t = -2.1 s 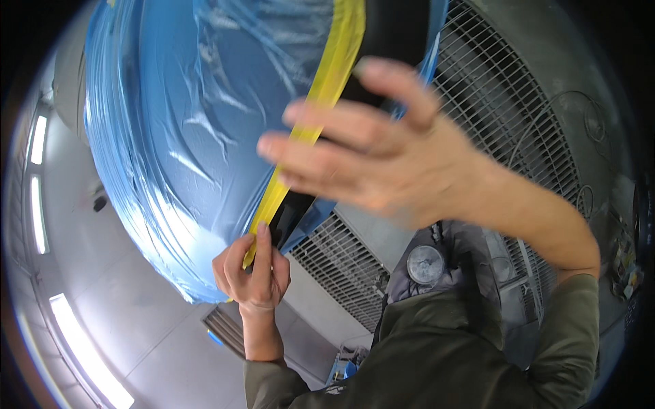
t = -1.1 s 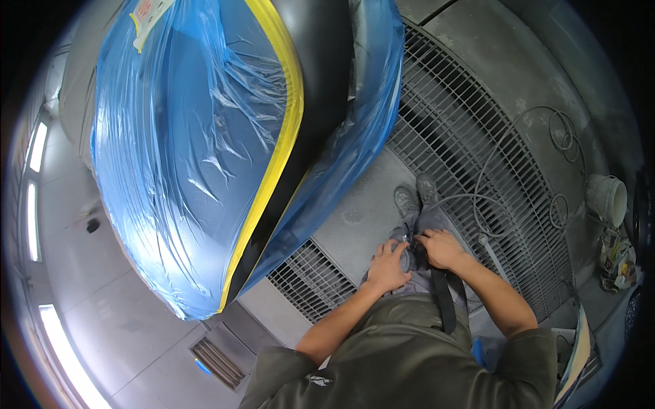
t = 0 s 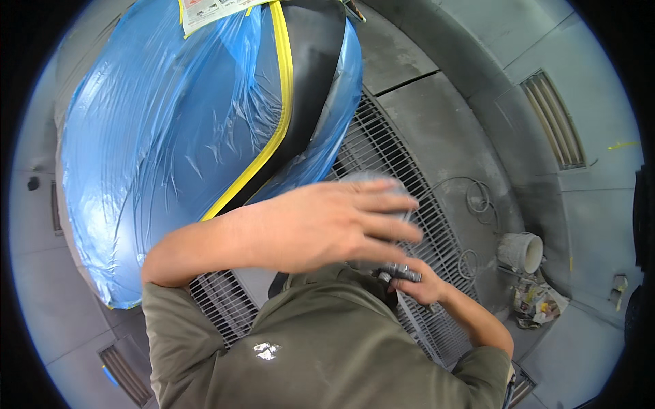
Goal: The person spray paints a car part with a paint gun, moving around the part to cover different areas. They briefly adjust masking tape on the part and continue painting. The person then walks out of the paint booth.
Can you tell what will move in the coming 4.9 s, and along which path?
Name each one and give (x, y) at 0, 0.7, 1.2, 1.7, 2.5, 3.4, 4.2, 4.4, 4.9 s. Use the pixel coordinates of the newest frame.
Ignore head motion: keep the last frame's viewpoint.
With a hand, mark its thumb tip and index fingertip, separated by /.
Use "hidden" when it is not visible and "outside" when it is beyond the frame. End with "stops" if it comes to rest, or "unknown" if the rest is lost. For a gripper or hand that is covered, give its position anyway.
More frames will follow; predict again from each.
gray paint spray gun with cup: (387, 268) (378, 69) (321, 53) (318, 96) (301, 115) (349, 36) (357, 47) (362, 27) (326, 46)
gray air hose: (445, 182) (432, 256) (446, 200) (458, 205) (440, 212) (468, 195) (467, 199) (469, 187) (463, 185)
left hand: (361, 256)/(402, 251) (286, 256)/(292, 245) (300, 258)/(299, 249) (314, 258)/(310, 249) (309, 256)/(307, 249) (310, 259)/(306, 253) (307, 262)/(306, 259) stops
right hand: (394, 283)/(383, 256) (397, 77)/(395, 86) (331, 52)/(349, 56) (338, 82)/(353, 89) (307, 113)/(327, 109) (360, 33)/(370, 44) (372, 42)/(372, 55) (376, 25)/(381, 36) (342, 32)/(345, 46)

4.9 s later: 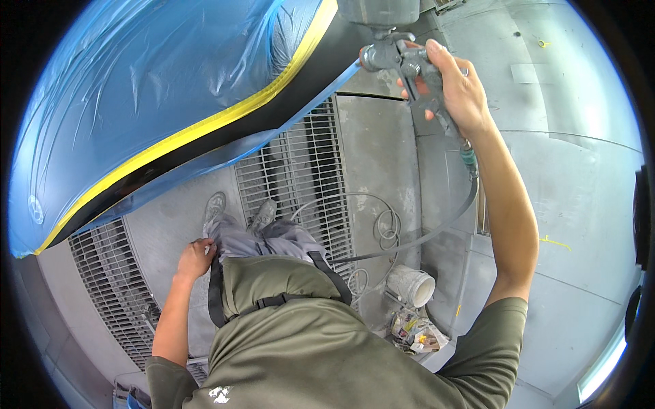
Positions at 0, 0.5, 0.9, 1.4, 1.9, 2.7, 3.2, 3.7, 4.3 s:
gray paint spray gun with cup: (389, 36) (392, 26) (381, 51) (329, 105) (371, 115) (444, 165) (476, 315) (498, 396) outside
gray air hose: (425, 238) (423, 232) (421, 238) (348, 288) (314, 297) (416, 211) (467, 303) (446, 366) (399, 340)
left hand: (213, 246)/(210, 243) (213, 247)/(211, 243) (212, 249)/(210, 246) (179, 234)/(179, 229) (162, 240)/(163, 234) (233, 198)/(229, 200) (364, 230)/(373, 230) (390, 315)/(385, 319) (408, 294)/(408, 287)
right hand: (430, 42)/(403, 50) (421, 22)/(403, 35) (423, 58)/(399, 68) (364, 132)/(350, 129) (387, 146)/(368, 145) (442, 203)/(436, 192) (464, 325)/(456, 315) (503, 400)/(491, 399) outside

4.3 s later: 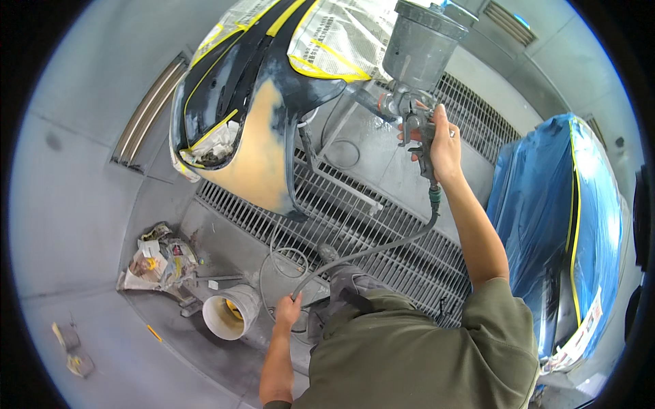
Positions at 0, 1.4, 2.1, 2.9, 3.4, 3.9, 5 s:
gray paint spray gun with cup: (414, 80) (372, 69) (274, 4) (276, 9) (260, 3) outside (277, 8)
gray air hose: (374, 249) (320, 235) (250, 205) (205, 204) (191, 204) (196, 170) (186, 173)
left hand: (301, 291)/(295, 296) (248, 257)/(245, 256) (220, 229)/(219, 229) (191, 221)/(193, 222) (182, 222)/(185, 221) (177, 214)/(178, 214) (163, 194)/(167, 191)
right hand: (440, 104)/(411, 104) (384, 94)/(377, 108) (273, 2)/(296, 27) (274, 2)/(294, 29) (254, 0)/(280, 22) outside/(288, 3) (270, 11)/(294, 32)

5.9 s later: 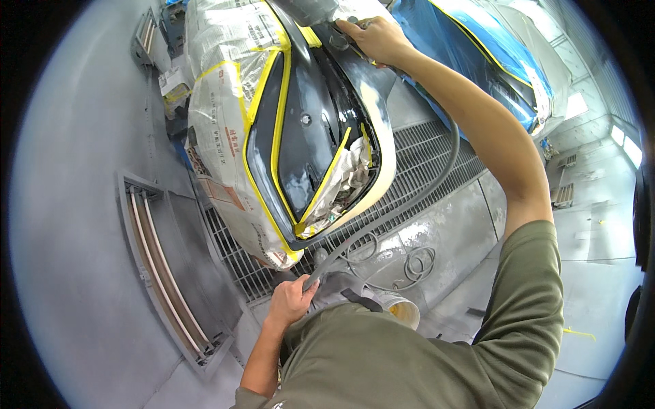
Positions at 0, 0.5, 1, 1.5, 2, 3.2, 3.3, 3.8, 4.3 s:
gray paint spray gun with cup: (325, 22) (348, 39) (316, 72) (324, 83) (327, 100) (321, 163) (334, 148) (298, 117) (307, 207)
gray air hose: (399, 210) (406, 236) (400, 259) (408, 250) (404, 249) (362, 306) (361, 299) (355, 282) (373, 302)
left hand: (318, 283)/(311, 283) (316, 291)/(310, 288) (311, 299)/(305, 298) (320, 296)/(314, 294) (313, 301)/(308, 299) (286, 330)/(282, 327) (285, 330)/(281, 327) (287, 326)/(280, 324) (299, 331)/(295, 327)
right hand: (346, 31)/(343, 31) (365, 52)/(380, 61) (346, 69)/(364, 83) (357, 83)/(371, 100) (363, 115)/(371, 122) (348, 189)/(354, 193) (354, 181)/(355, 179) (327, 144)/(331, 142) (344, 217)/(342, 213)

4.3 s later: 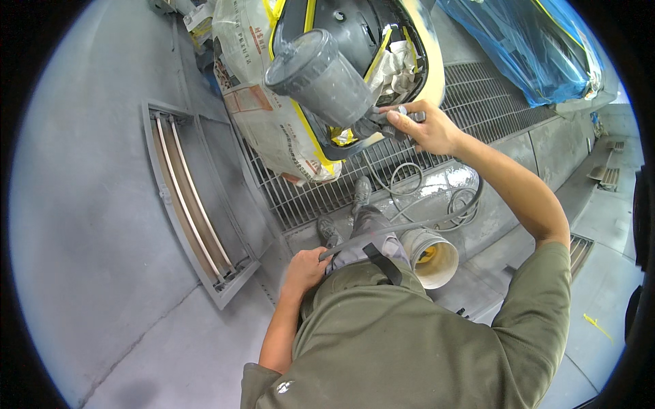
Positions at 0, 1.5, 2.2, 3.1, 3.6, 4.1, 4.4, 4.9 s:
gray paint spray gun with cup: (343, 102) (249, 119) (272, 13) (391, 158) (397, 163) (441, 144) (440, 133) (431, 139)
gray air hose: (414, 225) (397, 220) (397, 211) (326, 246) (313, 233) (359, 203) (376, 193) (387, 216)
left hand: (329, 256)/(326, 251) (332, 252)/(326, 249) (315, 249)/(312, 249) (248, 212)/(245, 210) (230, 202)/(227, 209) (268, 215)/(263, 228) (305, 219)/(299, 232) (311, 231)/(305, 240)
right hand: (384, 112)/(384, 114) (286, 125)/(308, 104) (305, 16)/(330, 26) (395, 184)/(386, 177) (397, 185)/(384, 174) (438, 158)/(426, 151) (439, 141)/(427, 144) (436, 158)/(428, 153)

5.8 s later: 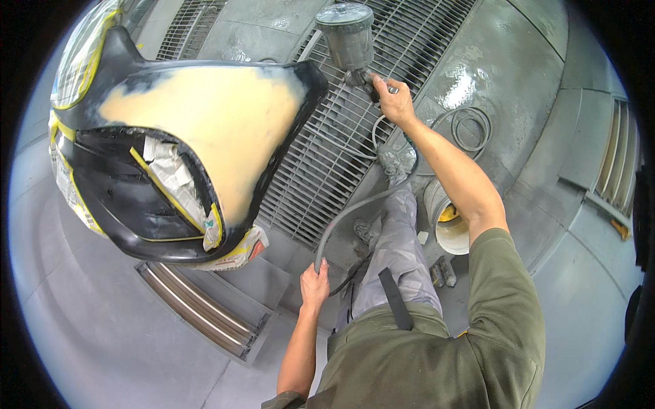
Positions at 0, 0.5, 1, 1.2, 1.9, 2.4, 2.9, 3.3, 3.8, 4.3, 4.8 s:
gray paint spray gun with cup: (354, 61) (351, 44) (359, 50) (358, 53) (351, 39) (256, 208) (327, 50) (273, 120) (267, 124) (277, 62) (212, 149)
gray air hose: (363, 202) (378, 167) (379, 190) (369, 202) (366, 209) (344, 262) (367, 216) (356, 244) (355, 238) (358, 226) (355, 233)
left hand: (323, 260)/(323, 268) (348, 235)/(345, 247) (350, 257)/(347, 265) (341, 267)/(340, 275) (341, 272)/(340, 277) (321, 300)/(321, 302) (340, 274)/(338, 279) (326, 287)/(325, 288) (327, 287)/(326, 287) (329, 270)/(327, 270) (324, 280)/(323, 281)
right hand: (372, 79)/(371, 84) (372, 51)/(368, 55) (381, 60)/(372, 66) (377, 68)/(372, 70) (374, 51)/(369, 56) (302, 214)/(291, 204) (353, 62)/(347, 66) (314, 140)/(306, 130) (304, 136)/(295, 133) (309, 79)/(319, 76) (254, 156)/(256, 154)

